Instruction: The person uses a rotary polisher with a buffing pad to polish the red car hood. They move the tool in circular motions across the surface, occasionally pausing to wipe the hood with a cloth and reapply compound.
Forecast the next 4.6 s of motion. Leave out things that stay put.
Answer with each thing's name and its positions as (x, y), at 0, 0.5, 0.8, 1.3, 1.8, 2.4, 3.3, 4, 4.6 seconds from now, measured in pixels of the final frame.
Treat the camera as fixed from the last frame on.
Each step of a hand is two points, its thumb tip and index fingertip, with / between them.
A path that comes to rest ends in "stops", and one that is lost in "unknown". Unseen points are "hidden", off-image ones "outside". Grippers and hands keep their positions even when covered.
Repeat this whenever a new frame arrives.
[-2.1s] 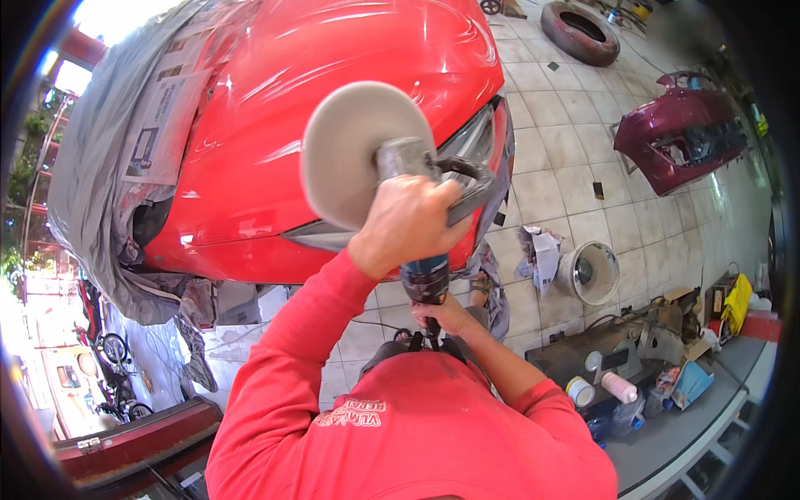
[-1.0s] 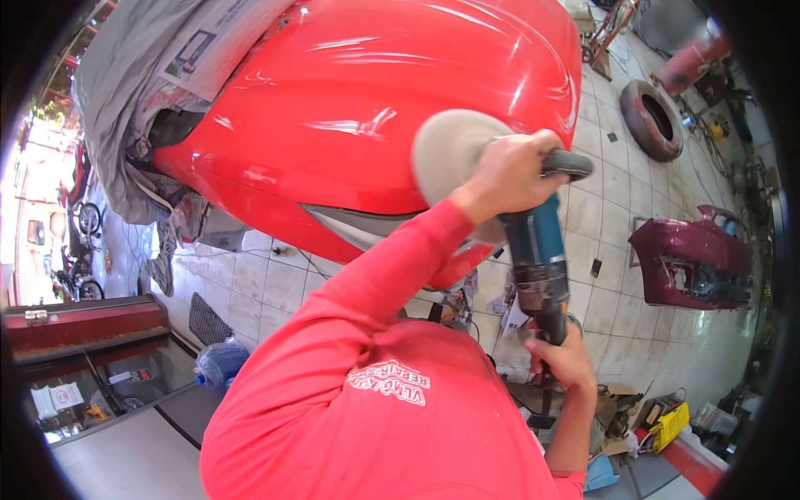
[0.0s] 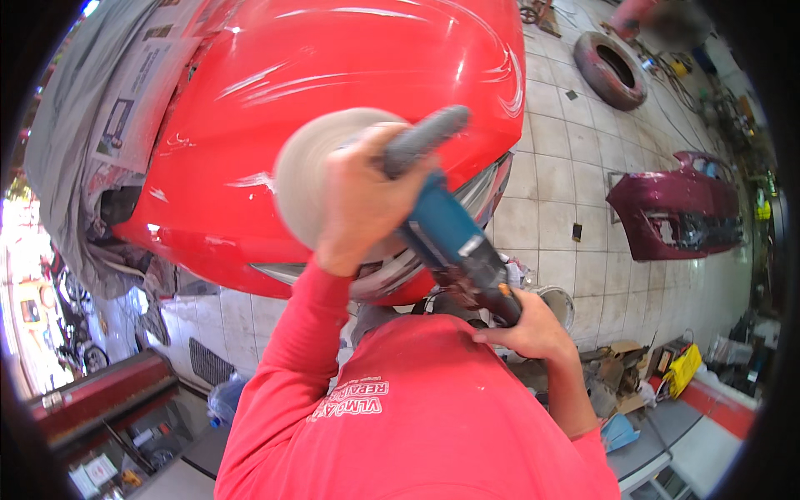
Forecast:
teal rotary polisher with buffing pad: (431, 219) (520, 220) (469, 203) (541, 219) (473, 210) (458, 228) (410, 249) (309, 267) (309, 292)
left hand: (435, 157)/(415, 133) (541, 168)/(529, 144) (475, 146)/(454, 125) (568, 178)/(555, 158) (491, 159)/(477, 139) (492, 172)/(464, 156) (424, 189)/(433, 148) (298, 216)/(302, 178) (292, 262)/(293, 221)
right hand: (478, 339)/(484, 303) (548, 317)/(552, 304) (542, 276)/(523, 289) (591, 273)/(570, 305) (540, 277)/(526, 292) (510, 301)/(498, 317) (472, 344)/(442, 348) (388, 366)/(374, 368) (386, 370)/(372, 379)

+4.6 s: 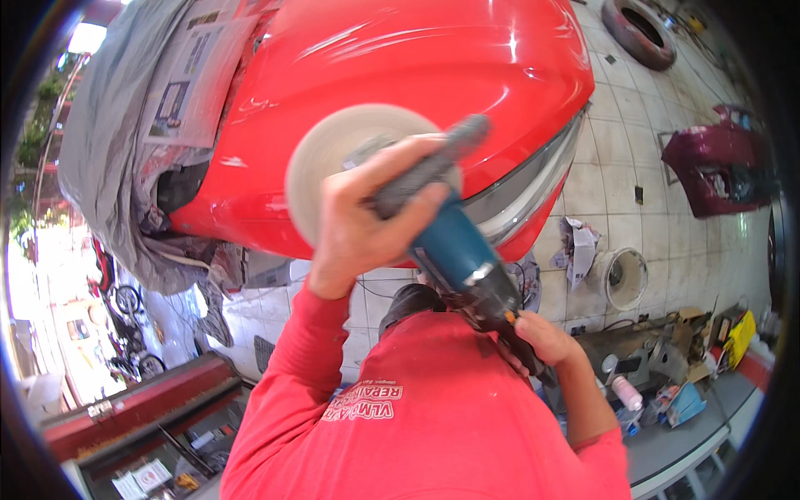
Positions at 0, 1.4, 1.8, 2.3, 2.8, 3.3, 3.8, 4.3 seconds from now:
teal rotary polisher with buffing pad: (438, 235) (482, 237) (487, 216) (285, 211) (511, 165) (422, 128) (260, 146) (513, 122)
left hand: (434, 188)/(434, 143) (505, 190)/(520, 151) (515, 166)/(522, 129) (249, 169)/(243, 140) (530, 97)/(532, 67) (397, 46)/(395, 27) (234, 82)/(235, 70) (514, 42)/(494, 28)
right hand: (515, 321)/(491, 339) (530, 332)/(489, 346) (547, 313)/(498, 324) (393, 264)/(399, 307) (591, 267)/(527, 297) (558, 182)/(517, 250) (363, 221)/(378, 218) (603, 259)/(589, 241)

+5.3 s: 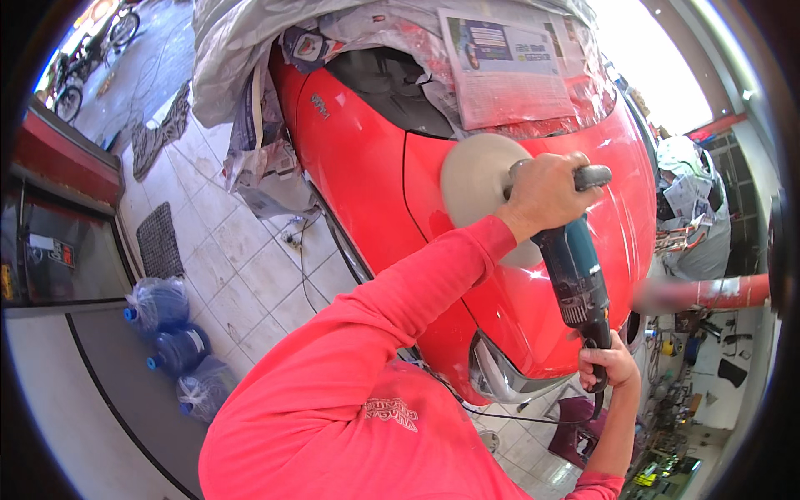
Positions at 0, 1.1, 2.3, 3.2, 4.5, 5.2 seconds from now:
teal rotary polisher with buffing pad: (562, 244) (484, 240) (555, 269) (577, 348) (552, 388) (452, 225)
left hand: (594, 192)/(582, 169) (517, 182)/(508, 151) (594, 224)/(585, 204) (621, 329)/(619, 306) (599, 386)/(604, 367) (513, 184)/(518, 165)
right hand: (581, 357)/(571, 340) (500, 358)/(498, 345) (535, 386)/(524, 369) (532, 446)/(528, 433) (489, 464)/(493, 437) (360, 359)/(370, 333)

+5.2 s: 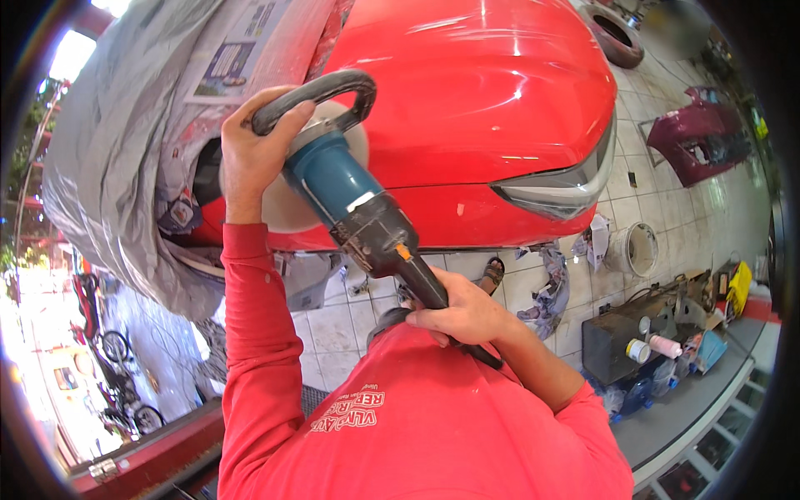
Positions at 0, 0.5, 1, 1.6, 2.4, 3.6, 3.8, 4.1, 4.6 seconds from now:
teal rotary polisher with buffing pad: (328, 177) (541, 192) (525, 177) (483, 181) (468, 169) (567, 161) (505, 139) (425, 101) (418, 86)
left hand: (314, 104)/(305, 90) (576, 141)/(565, 114) (560, 126)/(546, 100) (509, 120)/(512, 88) (489, 108)/(491, 79) (587, 100)/(575, 70) (482, 70)/(453, 36) (362, 60)/(326, 35) (343, 54)/(312, 28)
right hand: (414, 321)/(408, 294) (538, 332)/(532, 305) (518, 316)/(518, 288) (508, 328)/(502, 303) (494, 309)/(493, 277) (616, 274)/(612, 254) (603, 235)/(602, 212) (589, 140)/(577, 122) (585, 108)/(578, 96)

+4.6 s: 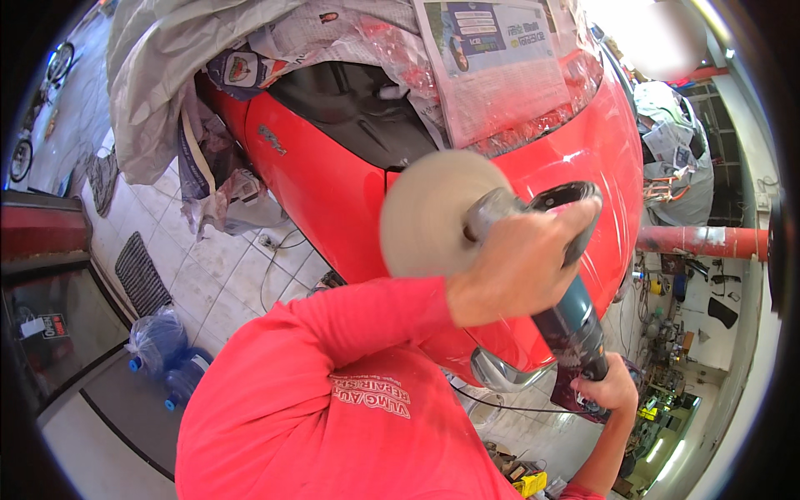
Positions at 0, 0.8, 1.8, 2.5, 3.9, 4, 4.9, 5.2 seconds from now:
teal rotary polisher with buffing pad: (544, 287) (498, 307) (537, 297) (501, 313) (541, 310) (545, 302) (540, 367) (496, 340)
left hand: (570, 250)/(591, 205) (504, 283)/(540, 230) (568, 259)/(599, 224) (512, 284)/(554, 248) (583, 276)/(607, 254) (584, 277)/(609, 256) (588, 351)/(584, 329) (548, 296)/(554, 276)
right hand: (576, 386)/(579, 373) (541, 385)/(544, 369) (543, 394)/(546, 382) (514, 396)/(519, 384) (532, 409)/(533, 397) (522, 410)/(525, 400) (474, 451)/(464, 438) (421, 430)/(414, 401)

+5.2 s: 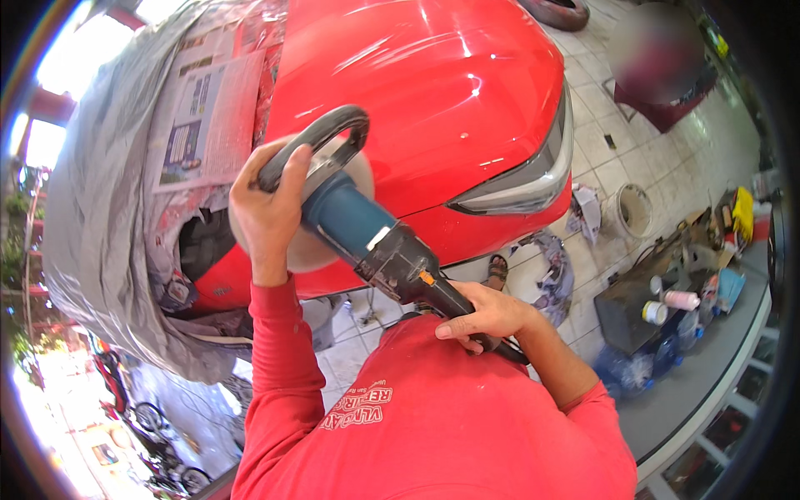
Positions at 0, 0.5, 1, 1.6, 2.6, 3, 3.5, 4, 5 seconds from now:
teal rotary polisher with buffing pad: (340, 215) (514, 160) (460, 165) (495, 164) (371, 236) (533, 194) (514, 190) (357, 237) (472, 199)
left hand: (305, 152)/(297, 139) (539, 100)/(539, 80) (451, 96)/(448, 75) (501, 102)/(496, 81) (351, 189)/(342, 157) (561, 132)/(558, 109) (540, 122)/(535, 99) (333, 186)/(320, 143) (465, 149)/(482, 102)
right hand: (438, 334)/(428, 312) (526, 310)/(522, 298) (480, 309)/(472, 296) (505, 313)/(495, 279) (459, 339)/(453, 294) (551, 324)/(558, 314) (550, 314)/(549, 296) (465, 335)/(451, 306) (527, 313)/(527, 303)

